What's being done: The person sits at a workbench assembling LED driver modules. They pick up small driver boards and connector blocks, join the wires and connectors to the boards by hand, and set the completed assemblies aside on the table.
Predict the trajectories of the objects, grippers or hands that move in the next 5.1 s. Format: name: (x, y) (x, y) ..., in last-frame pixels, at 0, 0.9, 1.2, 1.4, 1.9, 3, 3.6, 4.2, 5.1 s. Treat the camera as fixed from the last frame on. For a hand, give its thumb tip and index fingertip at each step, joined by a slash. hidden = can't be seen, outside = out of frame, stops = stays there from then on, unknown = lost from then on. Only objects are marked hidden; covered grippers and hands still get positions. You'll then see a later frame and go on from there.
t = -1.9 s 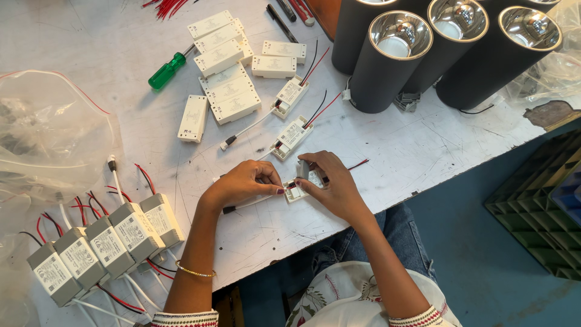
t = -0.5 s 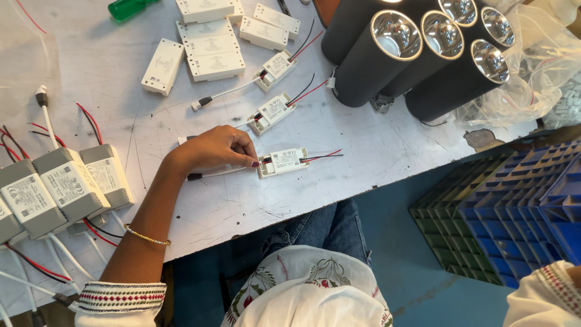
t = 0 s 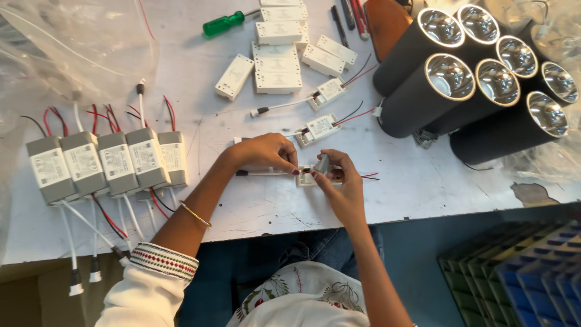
grey plastic end cap: (322, 165) (324, 173) (324, 173) (324, 175) (328, 173) (309, 172) (314, 175) (314, 177) (315, 163)
left hand: (294, 173)/(292, 170) (293, 177)/(297, 172) (293, 176)/(297, 172) (294, 175)/(299, 170) (295, 176)/(300, 171) (300, 175)/(298, 170) (298, 175)/(300, 170) (306, 186)/(309, 170) (313, 169)/(310, 156)
right hand: (315, 176)/(324, 154) (316, 185)/(326, 162) (314, 184)/(325, 160) (315, 184)/(326, 161) (322, 188)/(323, 162) (307, 186)/(301, 162) (311, 190)/(311, 167) (303, 188)/(319, 170) (307, 173)/(320, 157)

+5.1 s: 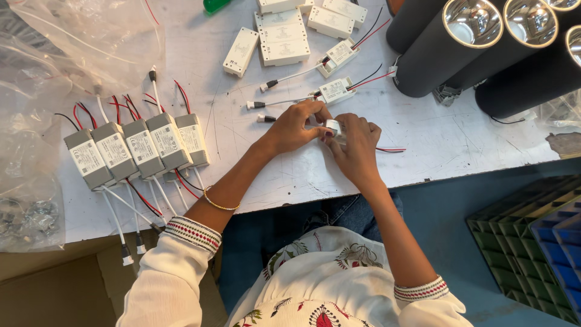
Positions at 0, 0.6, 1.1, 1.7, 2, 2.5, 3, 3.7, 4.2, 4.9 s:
white LED driver module with wires: (340, 134) (391, 132) (351, 153) (353, 152) (353, 153) (353, 152) (351, 150) (355, 147) (357, 147) (346, 129)
grey plastic end cap: (331, 129) (398, 120) (368, 152) (372, 151) (373, 152) (375, 151) hidden hidden hidden hidden
grey plastic end cap: hidden hidden hidden hidden (414, 120) (383, 126) (339, 149) (339, 147) (341, 148) (338, 129)
left hand: (330, 135)/(326, 123) (333, 138)/(323, 74) (322, 147)/(327, 133) (324, 151)/(327, 145) (326, 153)/(328, 145) (327, 152)/(324, 146) (328, 152)/(325, 147) (328, 150)/(324, 145) (328, 149)/(324, 145) (330, 140)/(332, 124)
right hand: (324, 140)/(336, 123) (400, 127)/(396, 122) (386, 146)/(386, 159) (441, 103)/(446, 92) (415, 119)/(413, 106) (380, 141)/(382, 115) (342, 165)/(334, 139) (337, 161)/(335, 140) (337, 160)/(338, 140) (332, 139)/(343, 114)

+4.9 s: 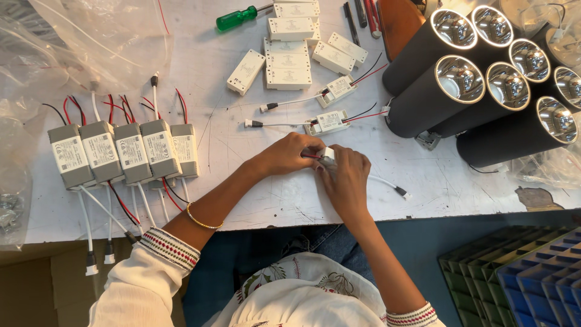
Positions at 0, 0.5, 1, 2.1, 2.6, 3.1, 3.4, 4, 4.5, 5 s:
white LED driver module with wires: (334, 162) (334, 155) (330, 156) (385, 193) (313, 161) (176, 141) (182, 148) stops
grey plastic end cap: hidden hidden hidden (371, 215) (302, 180) (263, 176) (236, 173) (185, 168) stops
grey plastic end cap: (326, 160) (328, 153) (323, 153) (399, 171) (321, 142) (169, 123) (171, 124) (176, 127) stops
left hand: (317, 169)/(321, 154) (317, 157)/(316, 146) (323, 158)/(320, 143) (333, 145)/(329, 103) (309, 177)/(296, 140) (215, 143)/(177, 123) (233, 144)/(193, 117) outside (315, 71)/(309, 66) (306, 96)/(305, 93)
right hand: (319, 169)/(332, 147) (317, 162)/(331, 147) (318, 161)/(325, 148) (410, 174)/(403, 161) (355, 167)/(343, 153) (343, 168)/(336, 157) (339, 170)/(332, 160) (265, 233)/(242, 239) (340, 167)/(341, 158) (322, 143)/(330, 117)

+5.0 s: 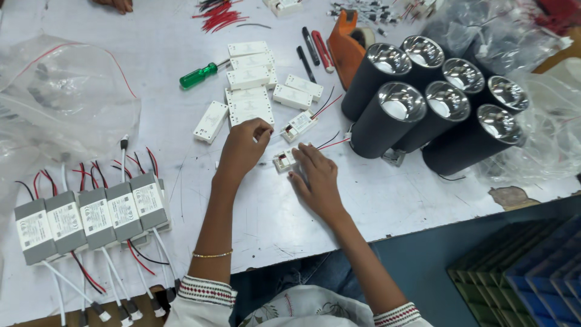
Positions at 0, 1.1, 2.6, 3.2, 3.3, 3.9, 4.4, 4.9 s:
white LED driver module with wires: (292, 159) (323, 197) stops
grey plastic end cap: hidden hidden hidden (395, 195) (397, 190) (386, 182) (394, 170) (319, 191)
left hand: (270, 135)/(269, 132) (290, 196)/(292, 194) (290, 200)/(292, 196) (290, 200)/(292, 195) (291, 200)/(292, 196) (292, 199)/(294, 195) (294, 200)/(295, 194) (297, 199)/(299, 192)
right hand: (292, 176)/(295, 151) (328, 209)/(328, 194) (396, 170)/(399, 164) (399, 190)/(394, 189) (397, 187)/(392, 183) (395, 200)/(390, 171) (387, 182)/(394, 160) (313, 208)/(308, 182)

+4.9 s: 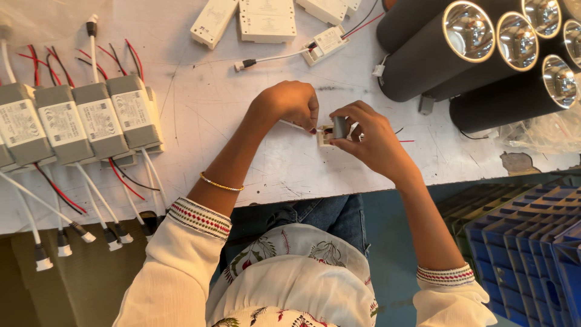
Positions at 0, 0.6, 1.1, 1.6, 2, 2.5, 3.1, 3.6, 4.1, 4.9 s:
white LED driver module with wires: (341, 135) (342, 133) (342, 133) (343, 136) (353, 118) (360, 103) (358, 105) (417, 102) (358, 129) (356, 127)
grey plastic end cap: (340, 127) (332, 131) (330, 131) (330, 132) (346, 111) (357, 100) (352, 99) (448, 94) (376, 130) (376, 128)
left hand: (307, 133)/(309, 126) (308, 131)/(310, 125) (308, 131)/(308, 124) (308, 132)/(307, 124) (334, 118)/(329, 105) (346, 101)/(344, 87) (344, 105)/(345, 89) (369, 100)/(366, 33) (334, 120)/(335, 119) (323, 123)/(325, 120)
right hand: (330, 145)/(329, 115) (326, 149)/(323, 125) (326, 151)/(322, 121) (327, 148)/(329, 126) (337, 125)/(349, 105) (337, 107)/(357, 91) (335, 105)/(359, 98) (438, 94)/(436, 92) (422, 129)/(420, 146) (411, 107)/(421, 97)

